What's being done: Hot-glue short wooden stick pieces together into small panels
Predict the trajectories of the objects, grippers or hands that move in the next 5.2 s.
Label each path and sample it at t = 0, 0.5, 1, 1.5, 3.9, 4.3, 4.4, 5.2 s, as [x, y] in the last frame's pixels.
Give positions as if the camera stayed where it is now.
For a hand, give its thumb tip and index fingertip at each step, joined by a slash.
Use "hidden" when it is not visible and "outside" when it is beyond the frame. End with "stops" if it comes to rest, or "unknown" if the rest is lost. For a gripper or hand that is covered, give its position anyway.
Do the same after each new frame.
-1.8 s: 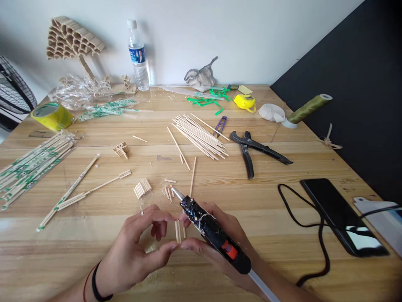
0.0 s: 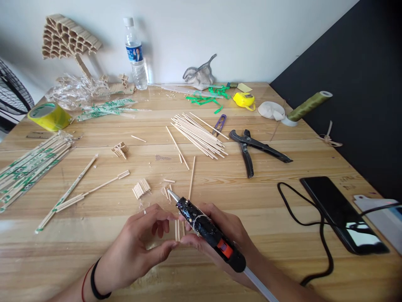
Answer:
black hot glue gun: [209, 232] [216, 224] [219, 214] [217, 220] [217, 225] [218, 222] [218, 223] [202, 219]
small panel of glued wooden sticks: [177, 230] [169, 227] [160, 219] [160, 207] [163, 215] [163, 215] [163, 216] [157, 210]
left hand: [177, 238]/[181, 221] [166, 235]/[169, 219] [161, 227]/[162, 211] [158, 216]/[163, 199] [161, 224]/[165, 206] [160, 225]/[165, 207] [160, 225]/[165, 207] [154, 218]/[160, 202]
right hand: [180, 238]/[187, 222] [190, 222]/[193, 218] [193, 218]/[202, 220] [191, 231]/[201, 230] [194, 226]/[203, 247] [193, 224]/[200, 240] [195, 223]/[200, 242] [187, 223]/[196, 223]

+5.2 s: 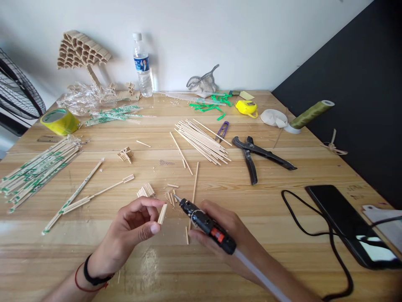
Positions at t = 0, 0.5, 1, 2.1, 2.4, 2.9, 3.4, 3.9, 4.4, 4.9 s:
black hot glue gun: [206, 225] [194, 240] [235, 224] [226, 245] [227, 243] [232, 230] [223, 210] [213, 233] [210, 237] [212, 239]
small panel of glued wooden sticks: [162, 214] [161, 213] [173, 229] [181, 235] stops
short wooden stick piece: [187, 236] [191, 229] [194, 222] [184, 235] stops
left hand: [159, 222]/[165, 206] [158, 222]/[162, 204] [169, 239]/[172, 219] [180, 245]/[182, 227] [179, 243]/[181, 225] [179, 246]/[180, 229] [177, 244]/[180, 227] [178, 242]/[180, 227] stops
right hand: [191, 229]/[200, 229] [195, 245]/[185, 236] [196, 228]/[198, 211] [188, 245]/[188, 225] [190, 241]/[190, 224] [203, 224]/[205, 231] [201, 210]/[210, 223] [186, 247]/[190, 231] [186, 245]/[192, 238] [187, 245]/[196, 241]

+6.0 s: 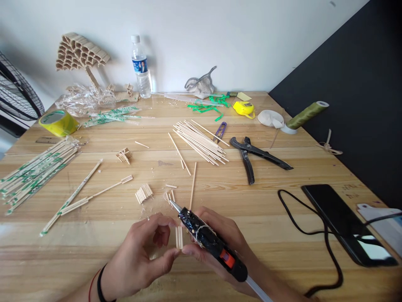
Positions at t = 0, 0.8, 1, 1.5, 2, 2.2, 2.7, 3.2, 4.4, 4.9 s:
black hot glue gun: [210, 242] [210, 242] [222, 221] [199, 205] [214, 215] [212, 225] [212, 230] [213, 232] [214, 224] [215, 214]
small panel of glued wooden sticks: [179, 237] [176, 237] [170, 228] [163, 212] [159, 209] [160, 208] [160, 211] [161, 212] stops
short wooden stick piece: [182, 237] [178, 237] [173, 228] hidden hidden hidden hidden hidden hidden hidden
left hand: [177, 247]/[177, 233] [173, 245]/[172, 230] [169, 237]/[167, 223] [161, 221]/[162, 206] [156, 217]/[162, 201] [156, 216]/[162, 201] [155, 216]/[163, 204] [157, 219]/[164, 205] stops
right hand: [182, 248]/[193, 241] [185, 240]/[190, 237] [197, 217]/[201, 218] [187, 207]/[188, 201] [189, 220]/[201, 227] [189, 231]/[198, 238] [190, 235]/[190, 249] [192, 237]/[189, 248] [195, 229]/[192, 235] [195, 216]/[194, 221]

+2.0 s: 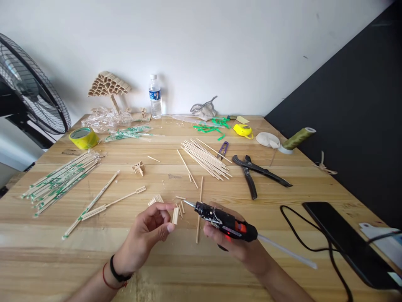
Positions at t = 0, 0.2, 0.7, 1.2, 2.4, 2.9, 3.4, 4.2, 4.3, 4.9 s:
black hot glue gun: [224, 222] [223, 232] [223, 236] [224, 239] [224, 233] [225, 223] [206, 209] [188, 203] [188, 201] [225, 200]
small panel of glued wooden sticks: [175, 216] [176, 215] [176, 217] [177, 218] [176, 218] [177, 219] [192, 250] [191, 253] [190, 252] [182, 228]
left hand: [175, 222]/[177, 209] [174, 221]/[177, 209] [173, 221]/[178, 211] [175, 223]/[179, 212] [173, 224]/[178, 213] [173, 224]/[178, 213] [190, 261]/[192, 244] [189, 263]/[190, 247] [188, 261]/[189, 245] [181, 235]/[183, 223]
right hand: [203, 225]/[213, 234] [203, 236]/[210, 244] [204, 239]/[204, 253] [205, 243]/[203, 254] [207, 237]/[204, 243] [206, 225]/[205, 230] [195, 211]/[196, 208] [188, 210]/[187, 206] [188, 208]/[185, 203] [200, 210]/[201, 200]

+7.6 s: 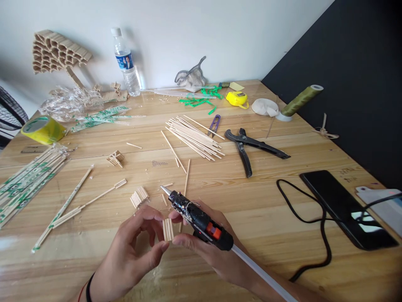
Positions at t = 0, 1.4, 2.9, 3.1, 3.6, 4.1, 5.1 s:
black hot glue gun: [199, 220] [198, 220] [195, 220] [195, 220] [193, 222] [192, 223] [191, 225]
right hand: [171, 236]/[174, 216] [173, 235]/[174, 220] [174, 234]/[183, 230] [174, 234]/[184, 231] [175, 232]/[183, 232] [175, 232]/[184, 233] [177, 232]/[186, 234]

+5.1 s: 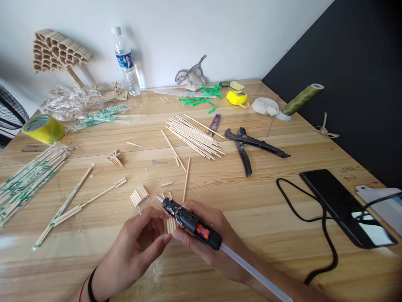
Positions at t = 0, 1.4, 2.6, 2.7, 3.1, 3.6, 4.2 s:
right hand: [176, 230]/[185, 232] [177, 231]/[183, 232] [176, 233]/[175, 231] stops

